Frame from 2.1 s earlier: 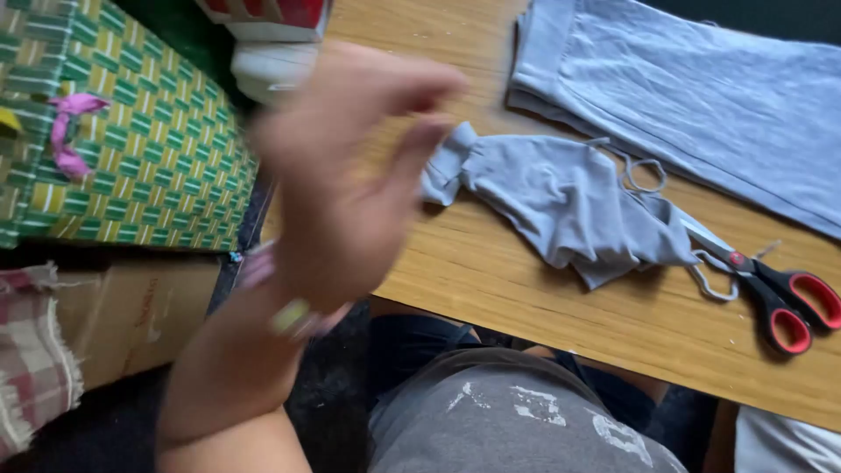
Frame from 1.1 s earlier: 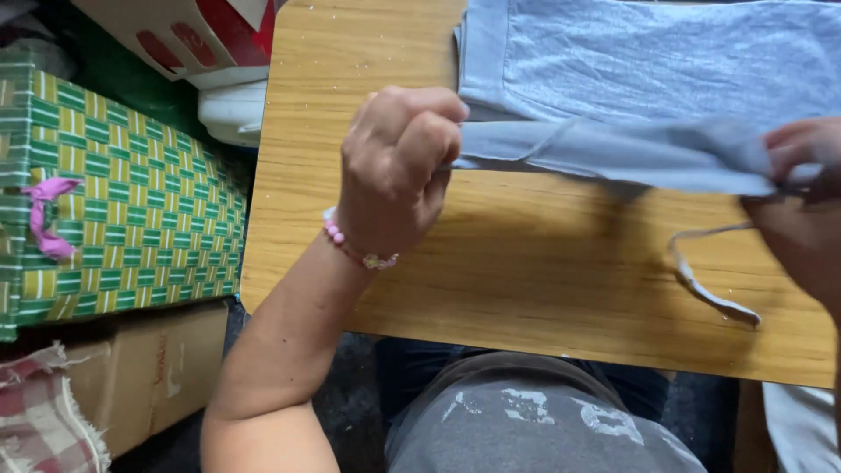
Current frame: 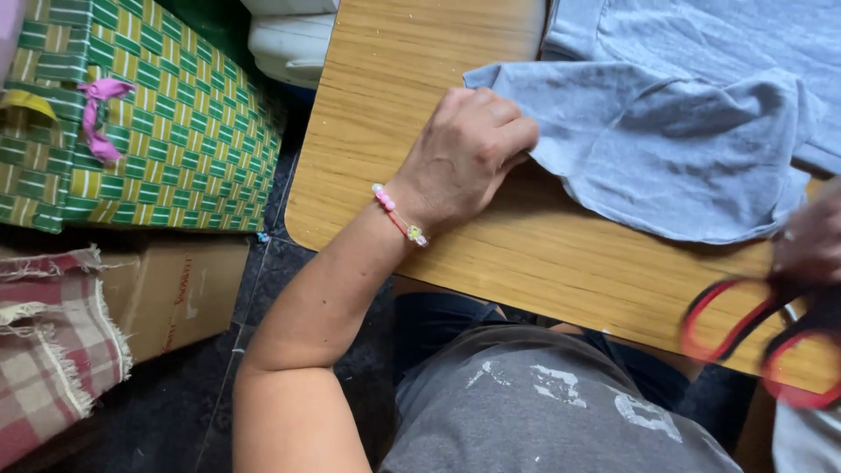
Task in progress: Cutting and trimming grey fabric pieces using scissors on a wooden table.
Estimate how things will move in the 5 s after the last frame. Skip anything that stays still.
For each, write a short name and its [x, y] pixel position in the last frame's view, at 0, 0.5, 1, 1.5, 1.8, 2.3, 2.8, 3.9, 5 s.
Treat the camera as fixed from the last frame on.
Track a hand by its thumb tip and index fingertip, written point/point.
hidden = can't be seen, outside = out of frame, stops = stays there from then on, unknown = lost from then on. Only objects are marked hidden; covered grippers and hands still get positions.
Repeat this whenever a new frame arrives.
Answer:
red and black scissors: outside [837, 287] outside hidden [823, 102] [738, 163] [728, 138] [713, 68] [680, 35]
grey fabric panel: [657, 147] [685, 167] [702, 167] [691, 156] [686, 146] [675, 143] [685, 139] [685, 141] [678, 144]
left hand: [525, 145]/[518, 152] [608, 142]/[599, 141] [623, 136]/[602, 125] [624, 135]/[598, 132] [598, 113]/[573, 137] [597, 108]/[568, 131] [596, 113]/[582, 134] [609, 146]/[614, 147] [610, 158]/[623, 150]

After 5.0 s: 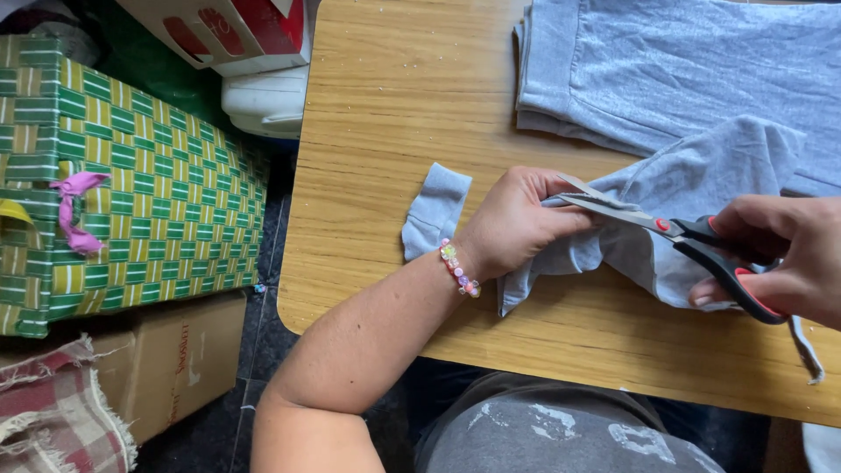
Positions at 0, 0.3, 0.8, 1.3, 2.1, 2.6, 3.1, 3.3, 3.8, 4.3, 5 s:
red and black scissors: [683, 234] [702, 241] [728, 252] [724, 256] [715, 253] [701, 250] [692, 245] [701, 247] [679, 239] [695, 243] [700, 242]
left hand: [604, 221]/[616, 210] [600, 219]/[603, 212] [587, 195]/[597, 195] [574, 207]/[582, 198] [595, 212]/[602, 205] [603, 213]/[600, 209] [601, 215]/[600, 208] [597, 211]/[596, 204] [601, 224]/[597, 220] [592, 211]/[599, 215] [602, 210]/[599, 225]
right hand: [692, 300]/[716, 254] [708, 301]/[732, 265] [726, 315]/[745, 267] [724, 313]/[747, 274] [713, 311]/[746, 279] [708, 313]/[740, 274] [703, 307]/[747, 271] [710, 306]/[749, 277] [694, 296]/[732, 250] [698, 298]/[737, 256] [695, 293]/[741, 263]

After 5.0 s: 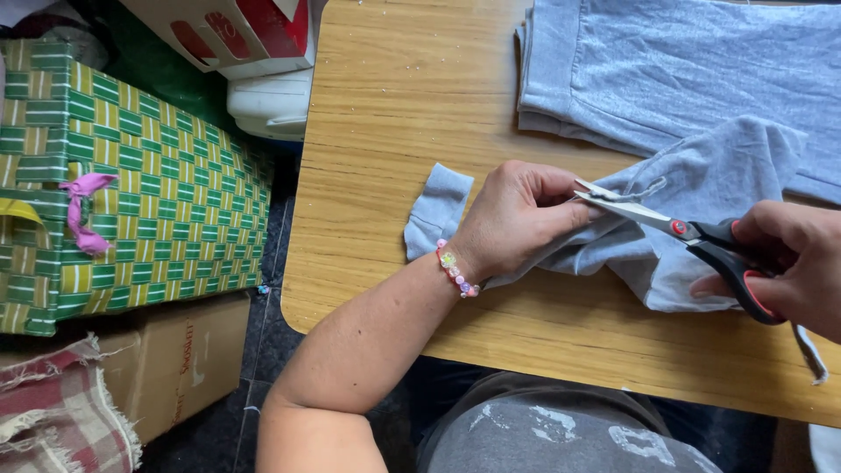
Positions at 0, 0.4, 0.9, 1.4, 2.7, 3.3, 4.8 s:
red and black scissors: [699, 236] [679, 233] [788, 151] outside stops
grey fabric panel: [673, 197] [677, 199] [677, 216] [697, 229] [715, 292] [686, 292] [662, 317]
left hand: [603, 208]/[600, 223] [593, 223]/[618, 212] [565, 186]/[572, 185] [528, 256]/[520, 254] [602, 312]/[551, 301] [606, 289]/[594, 266] [459, 222]/[442, 240]
right hand: [697, 292]/[744, 262] [674, 294]/[717, 250] [785, 215]/[821, 167] [779, 216]/[797, 195] [640, 299]/[647, 314] [648, 320]/[691, 283] [832, 289]/[839, 288]

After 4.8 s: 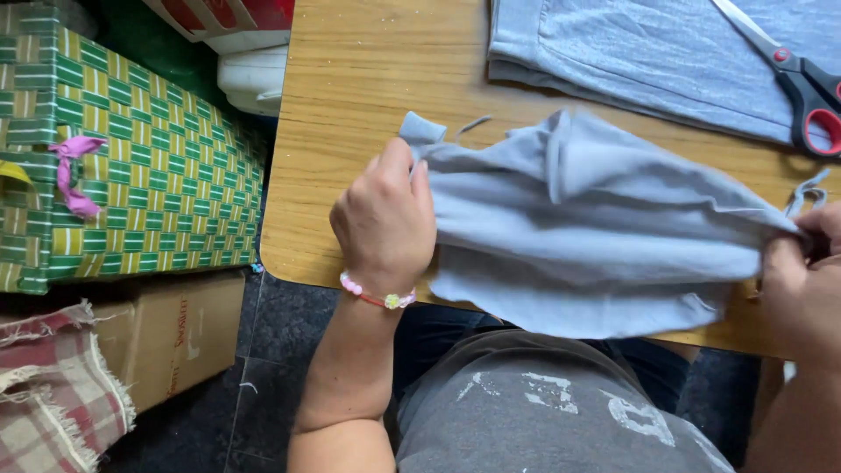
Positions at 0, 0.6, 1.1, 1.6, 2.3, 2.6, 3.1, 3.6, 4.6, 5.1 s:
grey fabric panel: [591, 230] [573, 246] [577, 225] [571, 215] [571, 215] [571, 215] [569, 214] [551, 209] [626, 55] [573, 184]
small grey fabric cuff: [420, 130] [420, 130] [414, 141] [378, 78] [368, 55] [383, 53] stops
thin grey fabric strip: [808, 192] [808, 192] hidden hidden [774, 200] [824, 220] [710, 60] stops
left hand: [421, 165]/[404, 181] [505, 182]/[495, 191] [388, 166]/[422, 131] [366, 74]/[358, 73] [359, 79]/[358, 45] [456, 148]/[430, 118] [418, 172]/[411, 168] [408, 134]/[421, 121] outside [391, 240]/[387, 209]
right hand: [782, 234]/[787, 232] [667, 189]/[669, 192] [732, 187]/[766, 160] [746, 179]/[744, 172] [752, 214]/[747, 207] outside [700, 193]/[750, 197] [781, 152]/[778, 138] unknown

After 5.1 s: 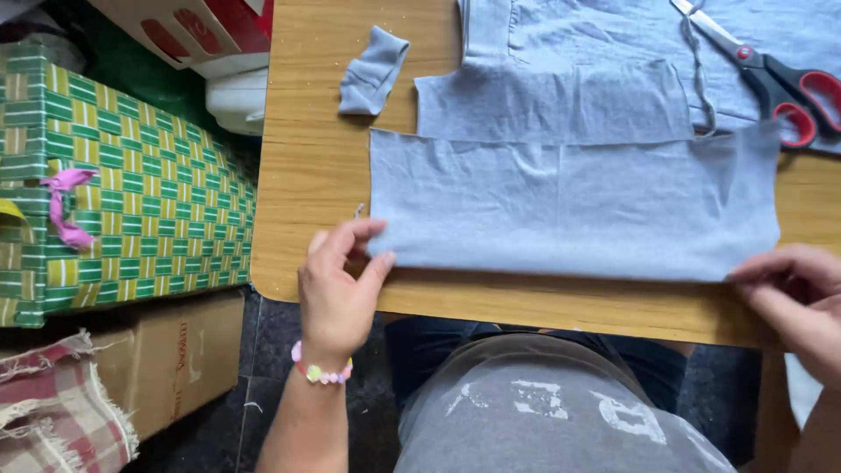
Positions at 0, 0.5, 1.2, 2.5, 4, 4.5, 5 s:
red and black scissors: [760, 68] [760, 68] [760, 68] [760, 68] [760, 68] [760, 68] [814, 113]
grey fabric panel: [565, 191] [555, 215] [551, 213] [563, 184] [336, 131] [348, 125] [348, 125]
left hand: [389, 256]/[383, 225] [387, 200]/[380, 201] [403, 183]/[402, 165] [464, 295]/[464, 193] [411, 289]/[386, 281] [480, 102]/[498, 108] [540, 54]/[539, 68]
right hand: [744, 280]/[740, 269] [763, 210]/[763, 202] [723, 189]/[727, 174] [647, 275]/[663, 189] outside [779, 65]/[791, 45] [779, 153]/[775, 124]

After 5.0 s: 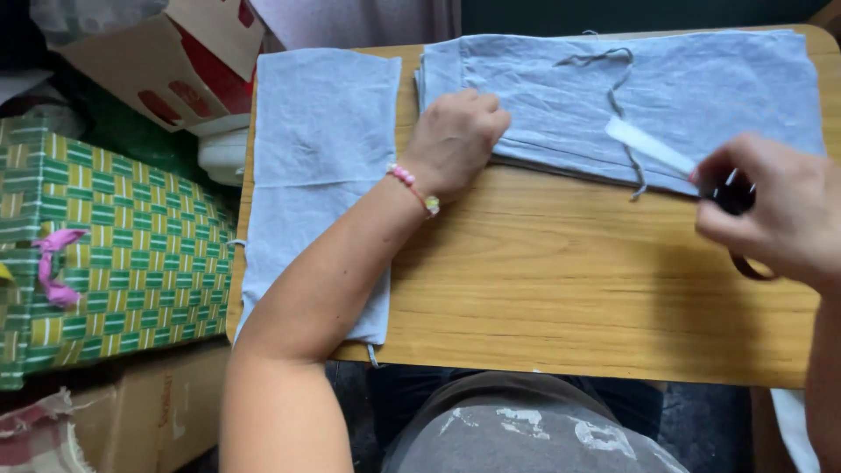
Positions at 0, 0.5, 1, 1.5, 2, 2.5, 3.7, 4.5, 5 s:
red and black scissors: [712, 181] [653, 256] stops
thin grey fabric strip: [618, 112] [618, 112] [614, 91] [537, 227] [546, 256] stops
grey cuffed trouser leg: [631, 102] [635, 109] [633, 97] [659, 102] [670, 112] [674, 108] [685, 167] [688, 164] [691, 174]
left hand: [487, 126]/[486, 137] [439, 98]/[412, 94] [442, 97]/[421, 104] [522, 116]/[501, 122] [554, 189]/[544, 185] [542, 175]/[541, 169] [554, 191]/[546, 170] [545, 182]/[541, 168] [516, 161]/[529, 158]
right hand: [705, 208]/[698, 182] [635, 259]/[641, 211] [625, 155]/[626, 155] [539, 183]/[546, 136] [562, 179]/[560, 167] [585, 171]/[580, 172] [594, 194]/[585, 118] [596, 193]/[588, 121] [593, 193]/[583, 170]

